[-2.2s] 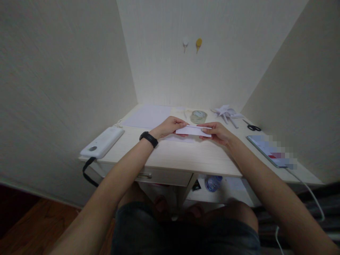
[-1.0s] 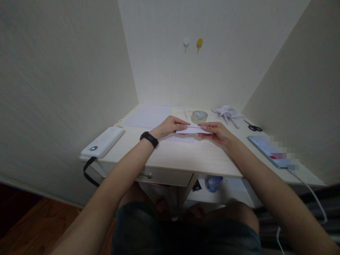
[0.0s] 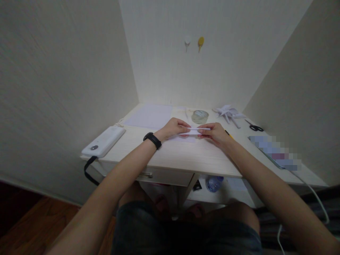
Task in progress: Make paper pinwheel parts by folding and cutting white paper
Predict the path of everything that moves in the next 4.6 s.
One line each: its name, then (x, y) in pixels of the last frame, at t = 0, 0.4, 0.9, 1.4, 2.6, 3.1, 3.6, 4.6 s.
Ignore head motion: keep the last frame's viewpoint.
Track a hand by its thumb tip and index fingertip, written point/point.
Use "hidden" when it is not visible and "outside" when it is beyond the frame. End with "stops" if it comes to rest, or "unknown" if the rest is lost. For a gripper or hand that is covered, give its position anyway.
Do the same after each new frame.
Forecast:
right hand: (198, 132)/(197, 129) (199, 129)/(199, 128) (198, 132)/(198, 129) (196, 132)/(197, 131) (203, 129)/(199, 128) (204, 125)/(200, 125) (203, 129)/(201, 126) (201, 131)/(200, 126)

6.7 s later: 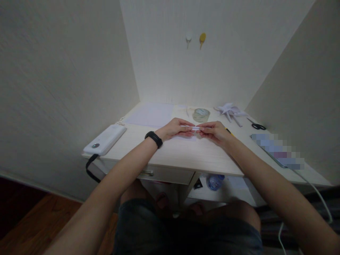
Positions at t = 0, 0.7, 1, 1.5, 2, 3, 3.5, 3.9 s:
small folded white paper: (195, 129) (195, 130) (194, 128) (194, 129) (194, 129) (187, 111) (194, 112) (195, 113)
left hand: (194, 130)/(195, 128) (194, 131)/(194, 128) (191, 129)/(190, 127) (191, 128)/(189, 130) (189, 129)/(189, 130) (188, 117)/(187, 117) (190, 117)/(189, 117) (191, 117)/(190, 119)
right hand: (200, 130)/(197, 127) (199, 130)/(198, 127) (197, 127)/(198, 128) (198, 128)/(196, 129) (197, 128)/(195, 128) (204, 120)/(198, 117) (202, 122)/(194, 119) (204, 123)/(197, 120)

